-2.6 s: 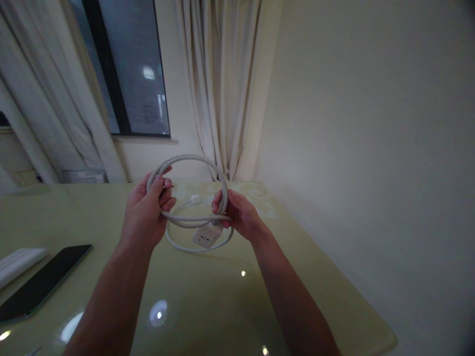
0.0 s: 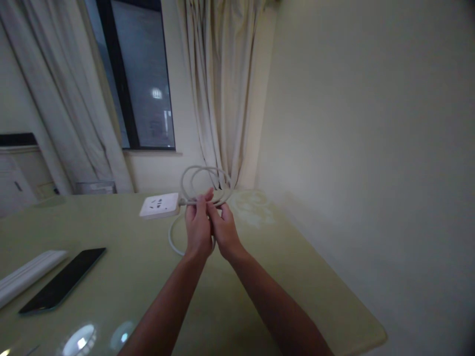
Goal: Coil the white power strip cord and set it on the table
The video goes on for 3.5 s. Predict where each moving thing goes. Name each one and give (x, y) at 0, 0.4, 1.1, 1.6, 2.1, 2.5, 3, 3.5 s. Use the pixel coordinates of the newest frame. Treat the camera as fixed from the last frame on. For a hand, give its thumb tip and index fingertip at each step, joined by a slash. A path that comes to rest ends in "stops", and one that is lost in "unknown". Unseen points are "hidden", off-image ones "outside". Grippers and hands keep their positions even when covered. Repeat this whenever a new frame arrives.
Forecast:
white power strip with cord: (161, 205) (134, 199) (206, 202) (209, 211) (188, 187) (171, 176) (160, 177) (180, 184)
left hand: (203, 194)/(212, 194) (160, 193)/(159, 197) (195, 201)/(186, 223) (213, 235)/(209, 228) (186, 206)/(177, 204) (175, 193)/(164, 196) unknown
right hand: (208, 201)/(208, 205) (212, 216)/(219, 215) (225, 208)/(215, 191) (215, 215)/(196, 202) (249, 195)/(241, 190) (242, 187)/(236, 203) (257, 190)/(257, 198) (250, 195)/(245, 199)

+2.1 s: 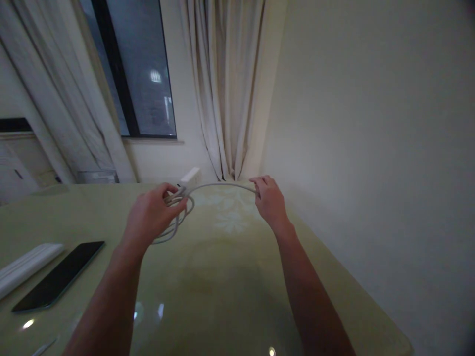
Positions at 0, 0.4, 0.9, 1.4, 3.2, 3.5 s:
white power strip with cord: (190, 179) (171, 167) (158, 168) (181, 176) (208, 208) (184, 204)
left hand: (188, 200)/(178, 197) (176, 186)/(163, 189) unknown
right hand: (257, 188)/(248, 182) (252, 181)/(245, 198) (267, 183)/(267, 192) (259, 188)/(253, 193) (182, 194)/(186, 195) (200, 227)/(195, 223)

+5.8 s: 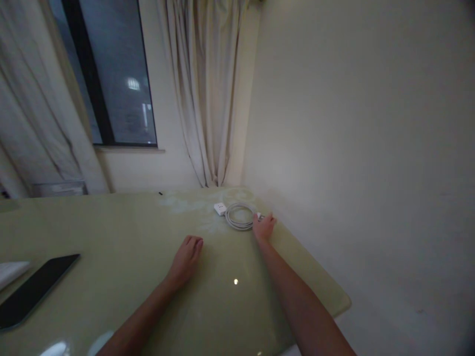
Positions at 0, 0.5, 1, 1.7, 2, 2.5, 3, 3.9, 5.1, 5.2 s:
white power strip with cord: (220, 209) (220, 210) (220, 210) (182, 168) (166, 180) (165, 185) (167, 195) (158, 189) (173, 215) (176, 216)
left hand: (201, 240)/(203, 244) (187, 244)/(186, 256) (191, 251)/(194, 242) (176, 229)/(177, 222) (203, 199)/(205, 210) (198, 199)/(193, 213) (146, 189)/(153, 195) unknown
right hand: (257, 214)/(266, 213) (190, 251)/(193, 253) (229, 225)/(233, 223) (204, 182)/(200, 191) (195, 186)/(189, 196) (202, 190)/(198, 198) (241, 171)/(231, 174) (269, 175)/(262, 172) (200, 193)/(207, 176) (193, 198)/(197, 180)

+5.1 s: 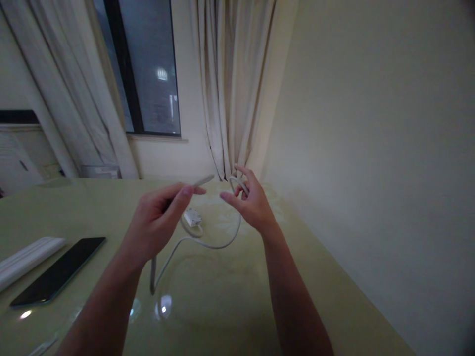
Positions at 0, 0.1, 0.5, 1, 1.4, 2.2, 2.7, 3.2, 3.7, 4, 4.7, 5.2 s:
white power strip with cord: (192, 218) (195, 220) (197, 225) (197, 219) (200, 218) (165, 185) (116, 171) (208, 214) (197, 207) (195, 225) (216, 232) (212, 225)
left hand: (191, 189)/(201, 194) (199, 193)/(209, 203) (202, 203)/(196, 220) (219, 210)/(222, 230) (229, 220)/(230, 227) (181, 185)/(176, 166) (151, 174)/(151, 148) (170, 177)/(179, 171) (186, 183)/(190, 185) (184, 184)/(187, 186) (210, 195)/(205, 188) (209, 195)/(204, 191)
right hand: (222, 192)/(231, 171) (215, 198)/(220, 176) (231, 181)/(223, 180) (216, 195)/(210, 193) (220, 191)/(214, 188) (245, 175)/(247, 189) (256, 171)/(251, 175) (263, 172)/(253, 184) (251, 171)/(242, 175) (263, 167)/(251, 173) (221, 185)/(229, 180) (223, 182)/(218, 182)

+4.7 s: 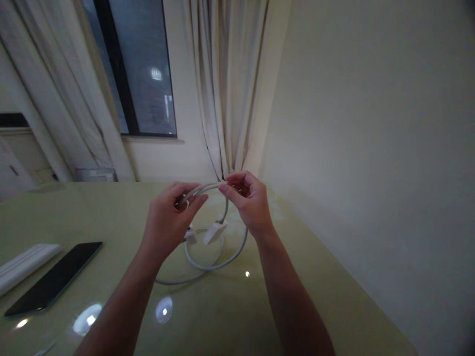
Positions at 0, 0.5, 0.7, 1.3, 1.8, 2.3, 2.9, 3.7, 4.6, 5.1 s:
white power strip with cord: (215, 232) (210, 225) (210, 225) (204, 251) (209, 305) (311, 193) (313, 157) (151, 197) (175, 189) (195, 182)
left hand: (208, 196)/(202, 189) (207, 196)/(201, 192) (208, 196)/(206, 191) (176, 180)/(184, 173) (168, 184)/(161, 179) (153, 194)/(139, 191) (97, 185)/(86, 181) (201, 192)/(201, 189) (199, 198)/(202, 207) (190, 197)/(187, 207)
right hand: (218, 185)/(226, 181) (220, 183)/(216, 183) (213, 195)/(215, 185) (221, 204)/(204, 186) (192, 220)/(186, 203) (274, 198)/(274, 215) (306, 172)/(307, 188) (200, 188)/(203, 201) (229, 169)/(219, 181) (241, 169)/(233, 175)

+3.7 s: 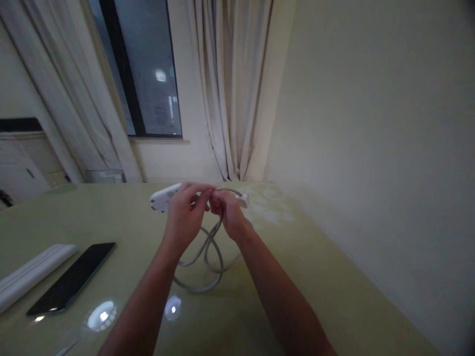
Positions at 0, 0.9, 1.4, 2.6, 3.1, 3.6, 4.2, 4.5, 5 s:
white power strip with cord: (165, 199) (187, 190) (206, 183) (237, 212) (185, 216) (190, 224) (192, 222) (187, 223) (184, 224)
left hand: (213, 193)/(213, 190) (210, 199)/(213, 208) (201, 198)/(198, 208) (246, 235)/(250, 195) (181, 225)/(191, 216) (208, 235)/(197, 230) (192, 197)/(193, 201) (196, 195)/(193, 203) (200, 193)/(188, 208)
right hand: (212, 190)/(214, 202) (241, 170)/(231, 182) (253, 170)/(244, 175) (265, 178)/(259, 182) (295, 159)/(280, 172) (230, 202)/(230, 209) (227, 199)/(229, 201) (225, 195)/(227, 198) (223, 193)/(228, 197)

